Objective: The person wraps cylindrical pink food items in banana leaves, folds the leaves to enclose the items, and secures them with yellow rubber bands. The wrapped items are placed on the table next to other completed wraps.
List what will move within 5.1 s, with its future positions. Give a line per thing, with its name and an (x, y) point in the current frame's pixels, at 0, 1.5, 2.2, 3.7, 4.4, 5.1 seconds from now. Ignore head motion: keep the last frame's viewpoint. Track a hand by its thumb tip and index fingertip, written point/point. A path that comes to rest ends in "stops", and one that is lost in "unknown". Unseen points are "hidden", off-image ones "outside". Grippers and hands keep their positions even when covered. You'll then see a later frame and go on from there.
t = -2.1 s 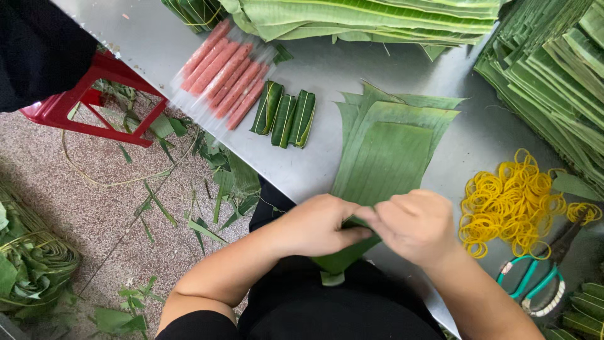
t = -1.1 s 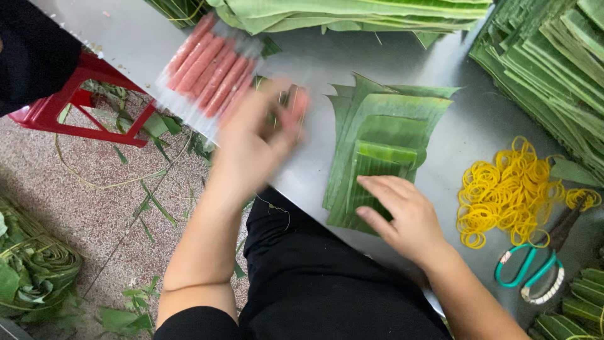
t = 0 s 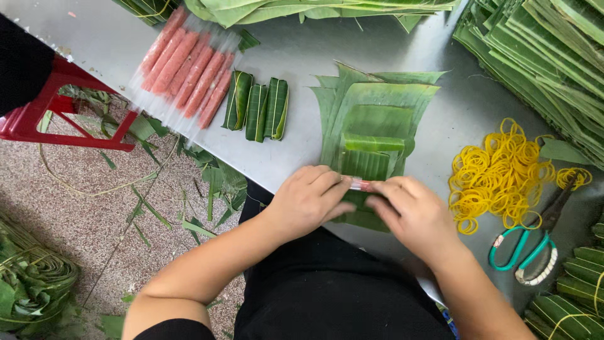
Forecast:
folded banana leaf wrap: (370, 168) (363, 176) (364, 172) (350, 176) (366, 202) (358, 192)
left hand: (348, 208)/(347, 182) (342, 220)/(350, 204) (352, 199)/(349, 187) (366, 187)/(368, 166) (352, 244)/(362, 154) (348, 203)/(373, 219)
right hand: (369, 203)/(372, 185) (370, 217)/(369, 192) (369, 199)/(373, 180) (365, 178)/(367, 148) (368, 239)/(370, 187) (347, 216)/(354, 201)

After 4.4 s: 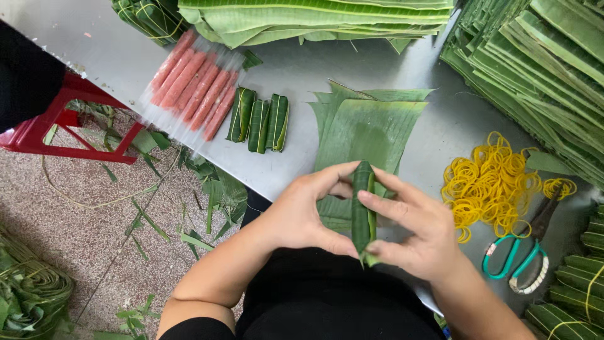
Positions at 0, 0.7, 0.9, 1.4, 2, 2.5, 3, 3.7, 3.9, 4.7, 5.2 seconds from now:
folded banana leaf wrap: (363, 212) (355, 203) (353, 200) (373, 225) (366, 209) (346, 197) (348, 179) (348, 223) (353, 216) (311, 219) (236, 110)
yellow rubber band: hidden hidden hidden hidden hidden (370, 188) (350, 183) (365, 195) (364, 222) (320, 219) (242, 105)
left hand: (350, 253)/(359, 166) (346, 213)/(371, 229) (358, 233)/(358, 178) (359, 254)/(372, 187) (363, 242)/(357, 174) (321, 232)/(358, 166) (351, 221)/(334, 147) (357, 236)/(334, 204) (357, 241)/(343, 176) (304, 260)/(326, 175) (241, 161)/(245, 117)
right hand: (366, 248)/(367, 197) (345, 225)/(352, 210) (368, 225)/(367, 198) (377, 197)/(368, 193) (496, 148)/(498, 148) (377, 192)/(371, 188) (359, 229)/(365, 225) (371, 200)/(355, 167) (364, 233)/(341, 202) (354, 176)/(343, 182) unknown

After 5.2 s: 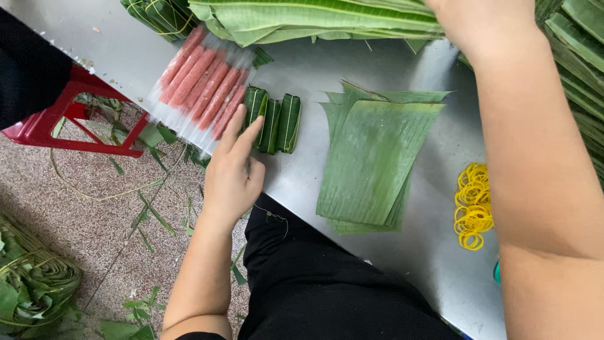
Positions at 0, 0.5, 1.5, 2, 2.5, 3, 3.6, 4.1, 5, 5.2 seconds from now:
folded banana leaf wrap: hidden (501, 15) (368, 101) (345, 125) (322, 108) (337, 143) (151, 126) (338, 173) (376, 218) (423, 176)
left hand: (251, 162)/(258, 118) (309, 167)/(322, 147) (275, 129)/(282, 114) (308, 154)/(317, 139) (261, 132)/(277, 120) (325, 157)/(329, 140) (119, 120)/(117, 90) (316, 202)/(334, 176) (368, 237)/(366, 222) (345, 236)/(356, 199)

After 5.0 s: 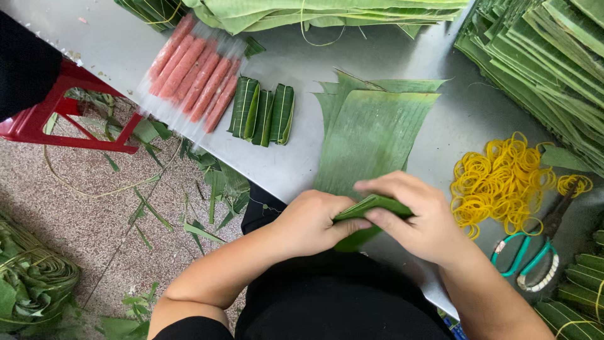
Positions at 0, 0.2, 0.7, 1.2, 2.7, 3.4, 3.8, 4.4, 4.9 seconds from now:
folded banana leaf wrap: (370, 210) (416, 165) (369, 150) (370, 149) (373, 151) (373, 142) (370, 152) (366, 170) (369, 163)
pink sausage in plastic: (222, 103) (222, 103) (222, 103) (208, 91) (370, 178) (359, 164) (353, 156) (349, 174) hidden
yellow-edged banana leaf sheet: (373, 146) (373, 146) (373, 146) (373, 146) (373, 146) (373, 146) (373, 146) (373, 146) (383, 136)
left hand: (363, 229)/(360, 214) (340, 228)/(350, 191) (272, 157)/(270, 150) (214, 109)/(201, 106) (354, 194)/(354, 172) (360, 166)/(363, 152) (341, 220)/(355, 205) (332, 220)/(341, 207) (361, 166)/(359, 157)
right hand: (375, 210)/(375, 201) (412, 172)/(413, 157) (350, 201)/(342, 175) (344, 203)/(340, 175) (374, 199)/(374, 179) (375, 172)/(376, 155) (378, 177)/(376, 159) (375, 231)/(371, 176) (382, 183)/(387, 166)

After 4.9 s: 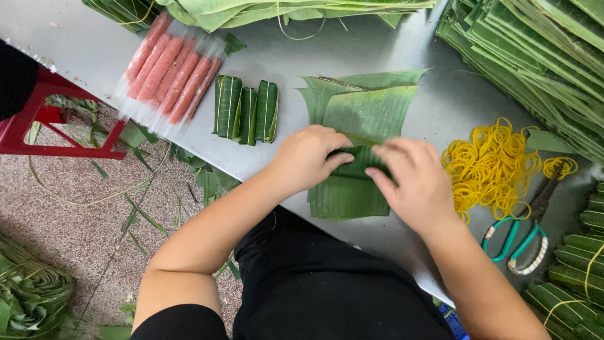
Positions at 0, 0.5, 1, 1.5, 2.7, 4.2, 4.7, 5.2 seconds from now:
folded banana leaf wrap: (359, 156) (359, 157) (365, 139) (363, 108) (362, 196) (374, 216) (376, 226) (366, 207)
yellow-edged banana leaf sheet: (368, 127) (368, 121) (371, 108) (365, 95) hidden hidden hidden hidden
left hand: (351, 159)/(348, 150) (353, 170)/(352, 152) (352, 151)/(353, 136) (351, 122)/(356, 85) (348, 238)/(357, 144) (359, 245)/(389, 187) (372, 260)/(381, 181) (366, 251)/(368, 163)
right hand: (372, 175)/(376, 158) (368, 172)/(368, 152) (370, 154)/(369, 128) (368, 125)/(374, 94) (365, 236)/(363, 182) (394, 187)/(382, 184) (380, 187)/(382, 192) (483, 158)/(487, 157)

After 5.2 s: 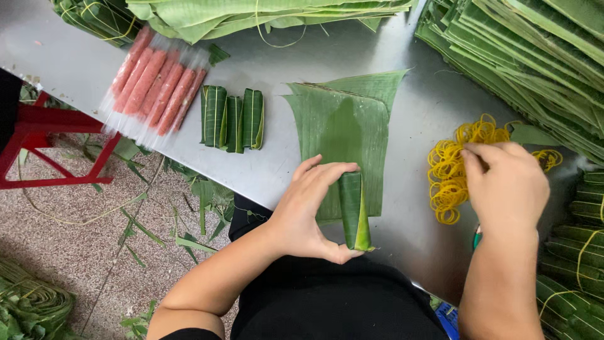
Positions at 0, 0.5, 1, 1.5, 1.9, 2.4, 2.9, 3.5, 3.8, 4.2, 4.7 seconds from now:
folded banana leaf wrap: (355, 211) (363, 217) (358, 199) (339, 153) (333, 123) (373, 119) (387, 122) (343, 97) (229, 108) hidden hidden
yellow rubber band: hidden hidden (383, 177) (344, 197) (346, 162) (403, 129) (400, 134) hidden hidden hidden hidden
large pale banana leaf: hidden hidden hidden hidden outside outside outside outside outside (276, 129) (388, 94)
left hand: (358, 253)/(354, 167) (358, 262)/(364, 171) (344, 243)/(372, 155) (346, 208)/(339, 111) (334, 147)/(350, 95) (397, 152)/(374, 72) (384, 159)/(406, 70) (343, 142)/(344, 44) (234, 145)/(221, 66) (253, 128)/(259, 112) (217, 43)/(241, 35)
right hand: (469, 153)/(473, 152) (480, 165)/(481, 163) (386, 189)/(387, 181) (365, 228)/(365, 226) (353, 212)/(349, 191) (396, 140)/(382, 102) (402, 124)/(383, 99) (401, 4)/(371, 26) (387, 1)/(366, 20) (370, 152)/(353, 143) (430, 137)/(412, 156)

